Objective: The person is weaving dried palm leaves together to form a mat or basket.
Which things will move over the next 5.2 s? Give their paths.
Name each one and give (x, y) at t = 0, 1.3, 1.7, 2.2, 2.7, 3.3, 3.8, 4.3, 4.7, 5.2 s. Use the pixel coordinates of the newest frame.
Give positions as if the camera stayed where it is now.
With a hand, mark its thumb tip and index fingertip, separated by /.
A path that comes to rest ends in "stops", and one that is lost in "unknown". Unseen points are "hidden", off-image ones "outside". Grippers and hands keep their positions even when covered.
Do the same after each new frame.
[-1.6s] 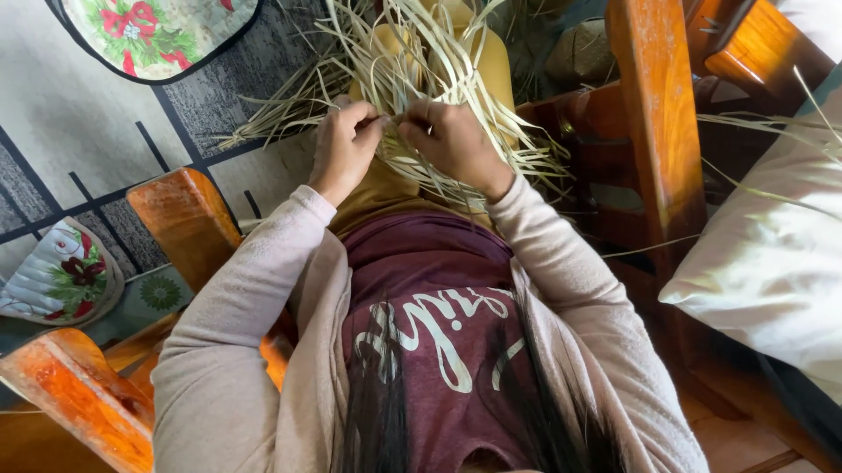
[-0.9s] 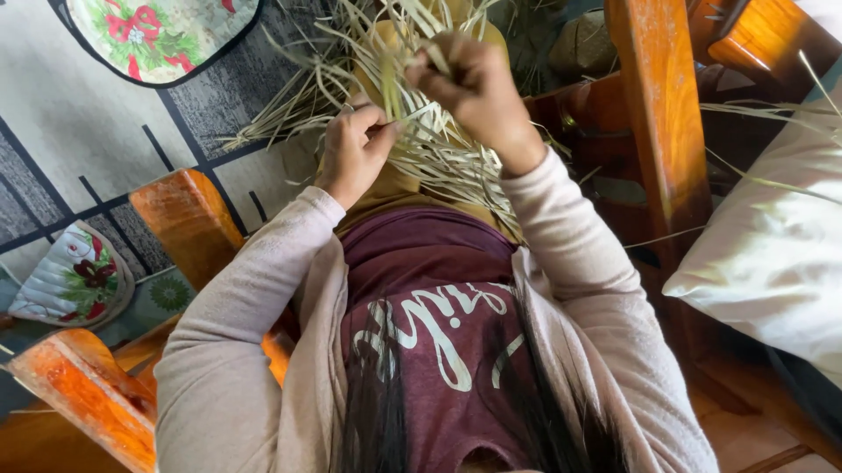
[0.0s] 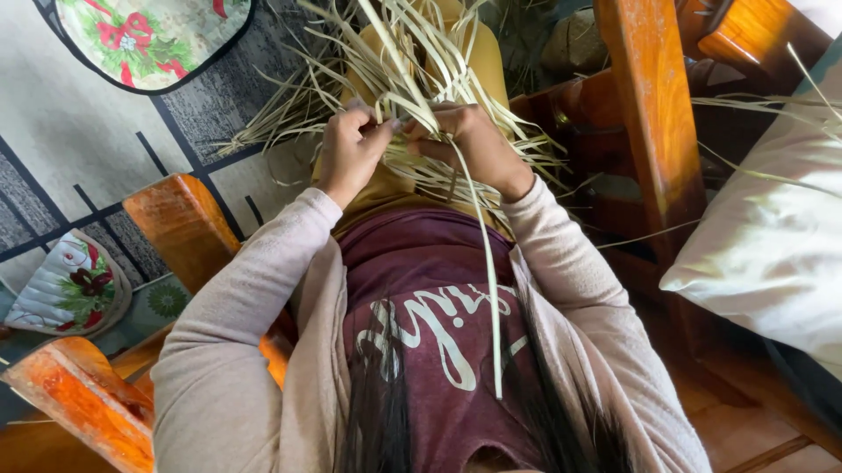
left hand: (396, 126)/(384, 133) (405, 131)/(395, 129) (395, 110)/(394, 112) (396, 116)/(395, 121) (396, 115)/(387, 120) (409, 117)/(399, 115) (400, 121)/(395, 118) (391, 106)/(396, 124) (405, 118)/(402, 117) (404, 124)/(400, 122)
right hand: (414, 148)/(410, 145) (400, 101)/(425, 119) (399, 123)/(409, 120) (425, 113)/(422, 77) (399, 137)/(413, 144) (406, 103)/(403, 98) (393, 98)/(405, 101) (407, 136)/(413, 130) (433, 107)/(428, 87) (416, 121)/(417, 134)

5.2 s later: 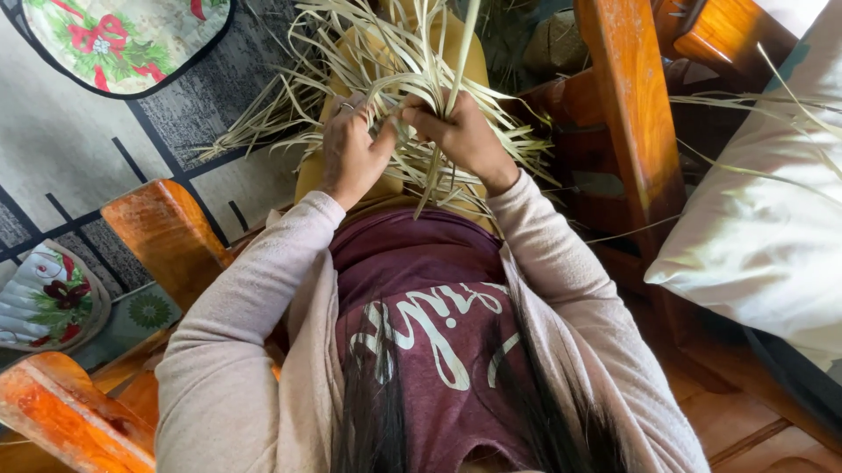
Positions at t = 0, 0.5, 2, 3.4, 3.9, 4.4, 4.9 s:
partly woven palm leaf mat: (404, 118) (406, 123) (411, 120) (406, 108) (411, 114) (414, 110) (420, 101)
left hand: (392, 122)/(388, 119) (408, 124)/(397, 123) (412, 116)/(400, 123) (385, 101)/(378, 127) (394, 107)/(395, 98) (401, 109)/(391, 112) (404, 91)/(378, 107)
right hand: (406, 118)/(407, 131) (398, 88)/(418, 101) (420, 104)/(404, 85) (413, 145)/(426, 142) (432, 127)/(439, 111) (417, 112)/(424, 118) (439, 119)/(443, 95)

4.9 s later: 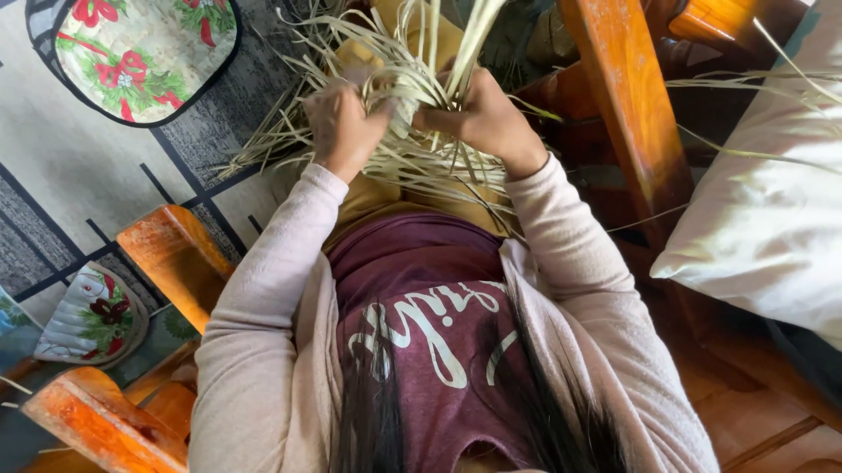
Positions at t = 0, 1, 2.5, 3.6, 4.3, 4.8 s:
partly woven palm leaf mat: (405, 108) (402, 108) (373, 110) (374, 109) (363, 124) (327, 128)
left hand: (394, 99)/(369, 117) (306, 15)/(321, 10) (308, 132)/(313, 132) (327, 135)/(325, 135) (447, 166)/(451, 126) (201, 19)/(191, 10)
right hand: (420, 125)/(421, 101) (448, 181)/(461, 169) (330, 167)/(303, 150) (441, 175)/(471, 93) (477, 237)/(484, 217) (479, 237)/(488, 206)

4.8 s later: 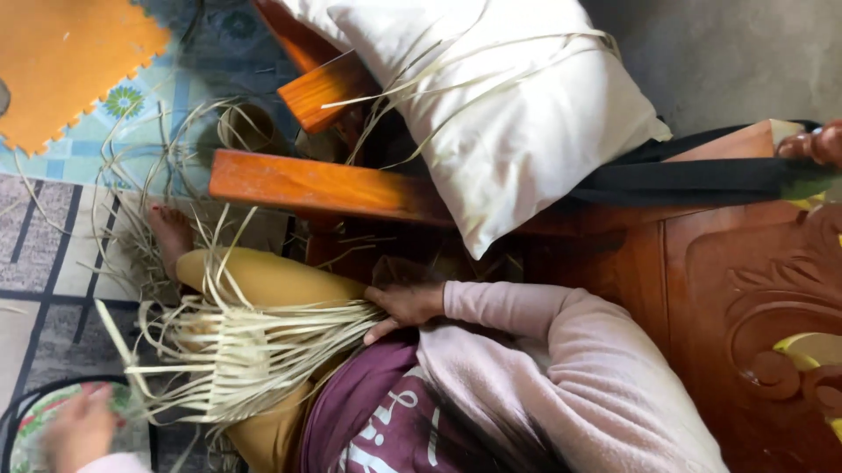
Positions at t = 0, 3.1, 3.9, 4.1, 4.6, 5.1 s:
partly woven palm leaf mat: (241, 360) (223, 304) stops
single long palm leaf strip: hidden (141, 358) (246, 301) (232, 286) (233, 268) (232, 326)
left hand: (100, 393)/(93, 392) (211, 390)/(211, 391) (272, 397)/(266, 399) (253, 413)/(252, 409) (264, 438)/(260, 417) outside
right hand: (373, 340)/(374, 303) (311, 272)/(300, 235) (229, 235)/(219, 249) (222, 212)/(209, 225) (220, 176)/(206, 188) (244, 151)/(230, 161)

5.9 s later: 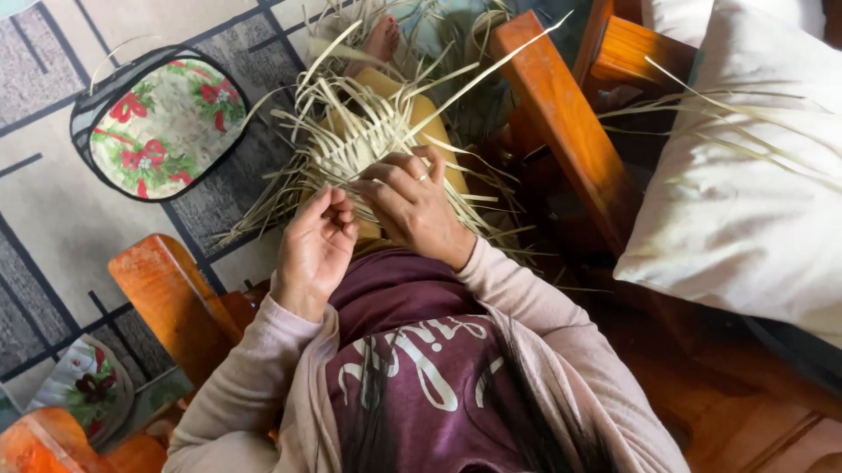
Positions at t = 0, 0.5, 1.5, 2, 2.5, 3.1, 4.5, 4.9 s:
single long palm leaf strip: (428, 121) (460, 130) (329, 187) (286, 193) (178, 140) (301, 117) (215, 190) (34, 134)
left hand: (323, 190)/(341, 193) (325, 195)/(345, 201) (232, 227)/(243, 236) (137, 240)/(151, 246) (192, 177)/(200, 177) (282, 155)/(290, 159) (39, 255)/(32, 232) (48, 187)/(45, 188)
right hand: (360, 196)/(352, 184) (365, 196)/(361, 190) (469, 121)/(467, 122) (476, 123)/(473, 121) (451, 121)/(439, 108) (313, 172)/(302, 152) (442, 135)/(432, 136) (507, 87)/(497, 81)

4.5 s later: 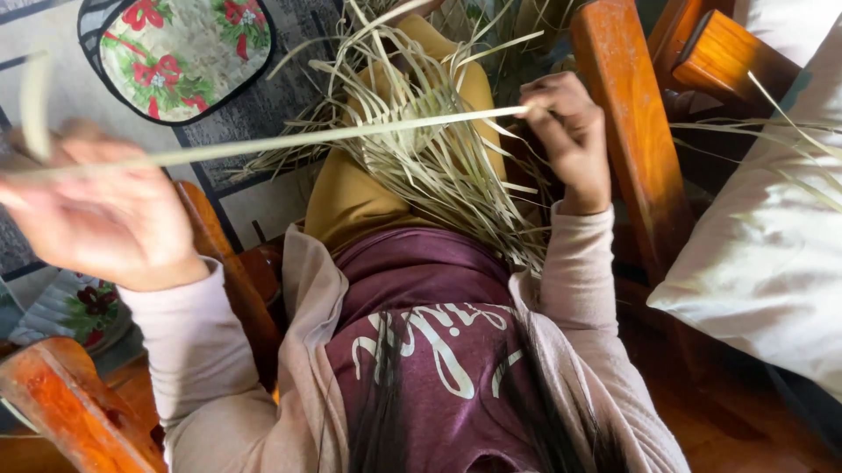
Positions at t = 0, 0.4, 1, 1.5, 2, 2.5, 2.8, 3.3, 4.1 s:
single long palm leaf strip: (270, 143) (56, 40) (400, 101) (400, 98) (394, 107) (388, 102) hidden hidden hidden
left hand: (57, 193)/(48, 163) (71, 111)/(69, 114) (388, 103)/(385, 114) (385, 103)/(380, 102) (380, 113)/(374, 110) (393, 118)/(393, 115) (391, 123)/(389, 121) (394, 118)/(393, 119) (416, 130)/(412, 129)
right hand: (528, 116)/(519, 116) (633, 80)/(628, 72) (406, 93)/(410, 87) (410, 98)/(422, 91) (405, 103)/(422, 93) (396, 99)/(404, 102) (400, 133)/(402, 130) (416, 140)/(412, 136) (426, 114)/(418, 112)

